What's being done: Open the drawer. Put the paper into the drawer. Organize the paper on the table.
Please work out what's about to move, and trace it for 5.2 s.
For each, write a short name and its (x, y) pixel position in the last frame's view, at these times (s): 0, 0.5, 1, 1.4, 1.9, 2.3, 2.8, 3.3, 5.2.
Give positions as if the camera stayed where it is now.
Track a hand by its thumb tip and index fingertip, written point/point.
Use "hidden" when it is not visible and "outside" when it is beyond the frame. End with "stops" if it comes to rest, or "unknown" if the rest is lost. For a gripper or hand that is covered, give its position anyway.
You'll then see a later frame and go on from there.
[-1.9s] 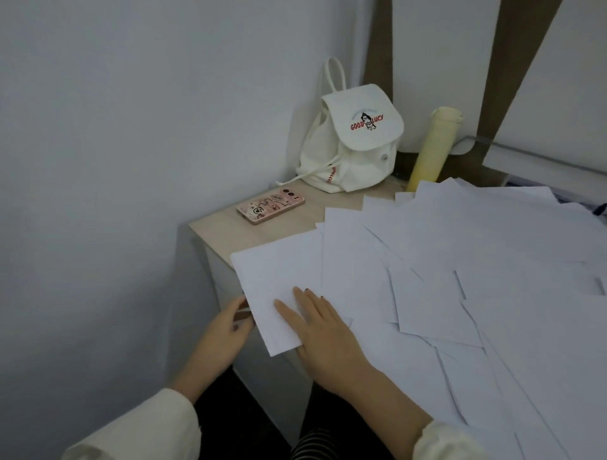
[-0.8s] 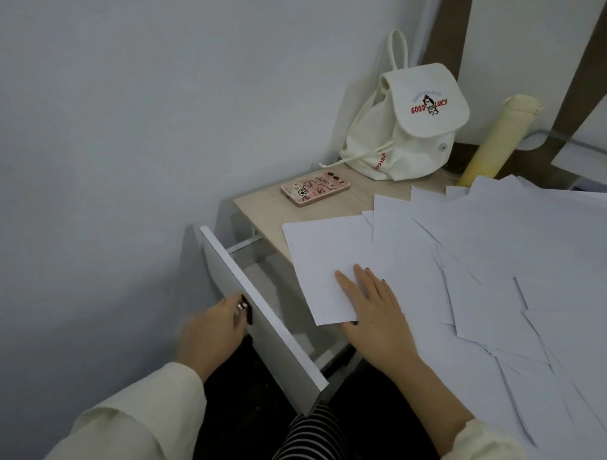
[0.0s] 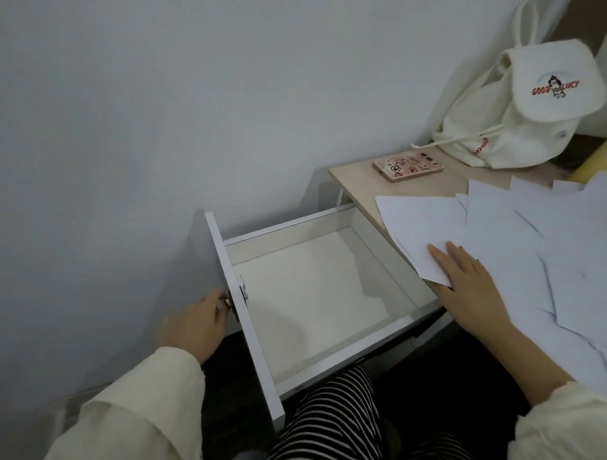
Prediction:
white desk drawer: (318, 294) (333, 279) (333, 279) hidden hidden hidden hidden hidden hidden
left hand: (223, 296)/(227, 293) (323, 234)/(320, 203) (585, 266)/(558, 232) outside outside outside (587, 282)/(579, 278) (587, 279)/(576, 273) outside
right hand: (429, 275)/(430, 241) (445, 291)/(454, 251) outside outside outside outside outside outside outside

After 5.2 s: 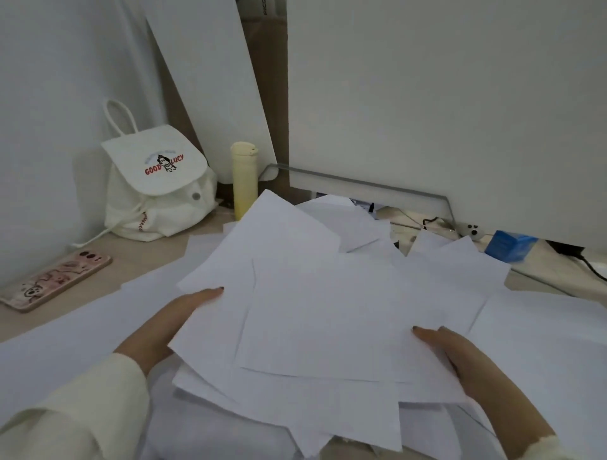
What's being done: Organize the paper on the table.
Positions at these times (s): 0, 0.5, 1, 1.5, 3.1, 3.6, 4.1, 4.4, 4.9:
stack of white paper: (313, 327) (331, 329) (314, 299) (321, 336) (275, 333) (285, 310) (282, 291) (311, 314) (305, 317)
left hand: (229, 292)/(233, 296) (267, 329)/(266, 319) (277, 331)/(279, 319) (231, 301)/(253, 313) unknown
right hand: (407, 330)/(409, 338) (409, 348)/(405, 328) (416, 304)/(394, 299) (413, 361)/(409, 355) (393, 323)/(388, 317) (386, 322)/(369, 331) (412, 294)/(402, 290) (447, 272)/(432, 266) (445, 281)/(440, 271)

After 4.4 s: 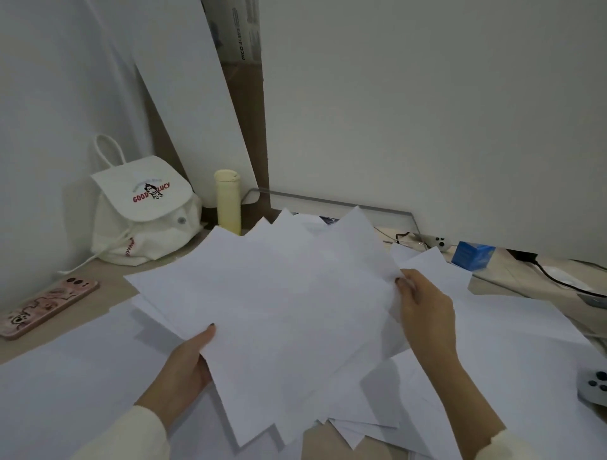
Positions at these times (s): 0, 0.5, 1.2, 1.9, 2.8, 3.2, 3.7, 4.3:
stack of white paper: (289, 322) (285, 325) (252, 302) (273, 271) (280, 296) (279, 300) (389, 352) outside
left hand: (221, 324)/(234, 322) (214, 343)/(226, 343) (215, 318)/(212, 300) (234, 292)/(239, 272) (225, 286)/(215, 268) (229, 298)/(217, 278) (335, 314)/(326, 299) (492, 445)/(489, 401)
right hand: (404, 278)/(392, 274) (403, 286)/(399, 277) (315, 303)/(334, 285) (335, 263)/(325, 246) (334, 290)/(334, 273) (343, 302)/(338, 294) (467, 336)/(460, 328) outside

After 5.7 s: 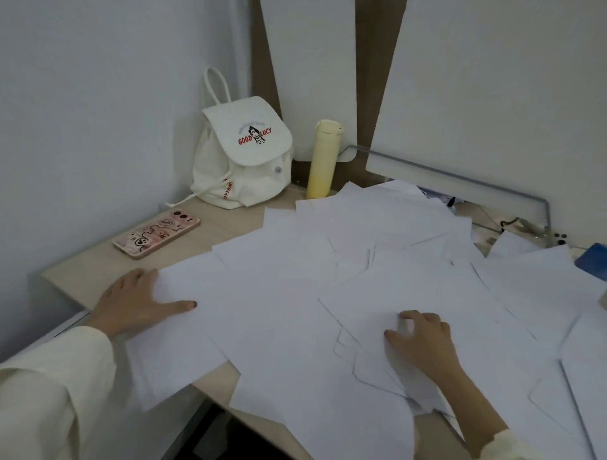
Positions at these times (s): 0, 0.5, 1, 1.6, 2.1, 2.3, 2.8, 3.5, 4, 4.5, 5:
stack of white paper: (266, 318) (275, 317) (286, 317) (311, 306) (345, 340) (348, 342) (394, 293) (443, 293) (448, 287) (462, 305) outside

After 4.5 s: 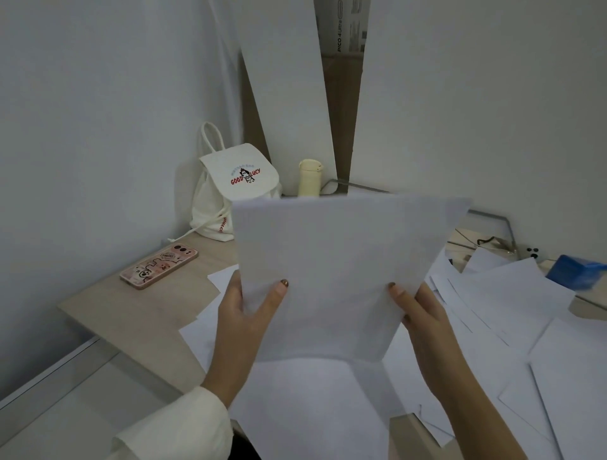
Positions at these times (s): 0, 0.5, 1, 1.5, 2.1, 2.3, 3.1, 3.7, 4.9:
stack of white paper: (337, 280) (407, 333) outside outside (579, 404) stops
stack of white paper: hidden hidden hidden hidden (303, 371) (303, 371) (303, 367) (325, 383) (289, 362)
left hand: (289, 283)/(272, 266) (346, 297)/(346, 279) (562, 422)/(541, 358) outside/(601, 447) (553, 424)/(516, 370) (402, 355)/(384, 318) (226, 325)/(201, 306) (282, 382)/(251, 335) (226, 344)/(234, 345)
right hand: (392, 288)/(385, 264) (461, 323)/(453, 312) outside outside outside (465, 382)/(450, 362) (387, 336)/(388, 322) (389, 348)/(393, 340) (384, 323)/(391, 310)

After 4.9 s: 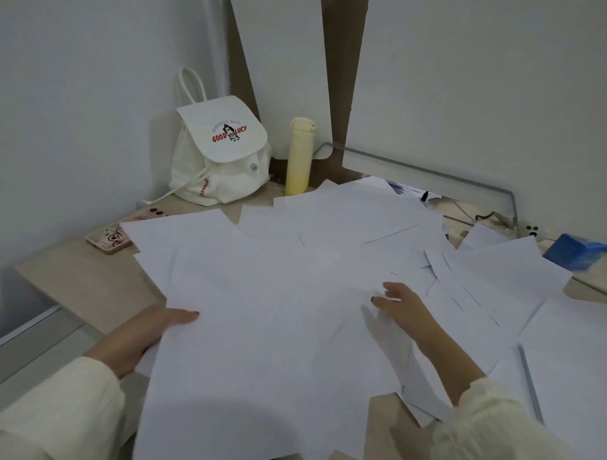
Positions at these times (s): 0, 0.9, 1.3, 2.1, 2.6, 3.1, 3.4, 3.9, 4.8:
stack of white paper: (266, 337) (286, 325) (318, 312) (283, 359) (263, 341) (267, 340) (268, 341) (262, 344) (281, 328)
left hand: (198, 315)/(207, 316) (212, 305)/(209, 309) (202, 327)/(203, 326) (242, 329)/(248, 331) (219, 339)/(224, 309) (214, 309)/(223, 312) (199, 307)/(212, 310) (198, 305)/(211, 305) (208, 311)/(223, 315)
right hand: (371, 298)/(380, 284) (367, 298)/(362, 294) (479, 249)/(473, 236) (330, 322)/(323, 313) (354, 252)/(356, 253) (373, 267)/(367, 271) (410, 272)/(404, 270) (425, 296)/(401, 298) (358, 222)/(349, 224)

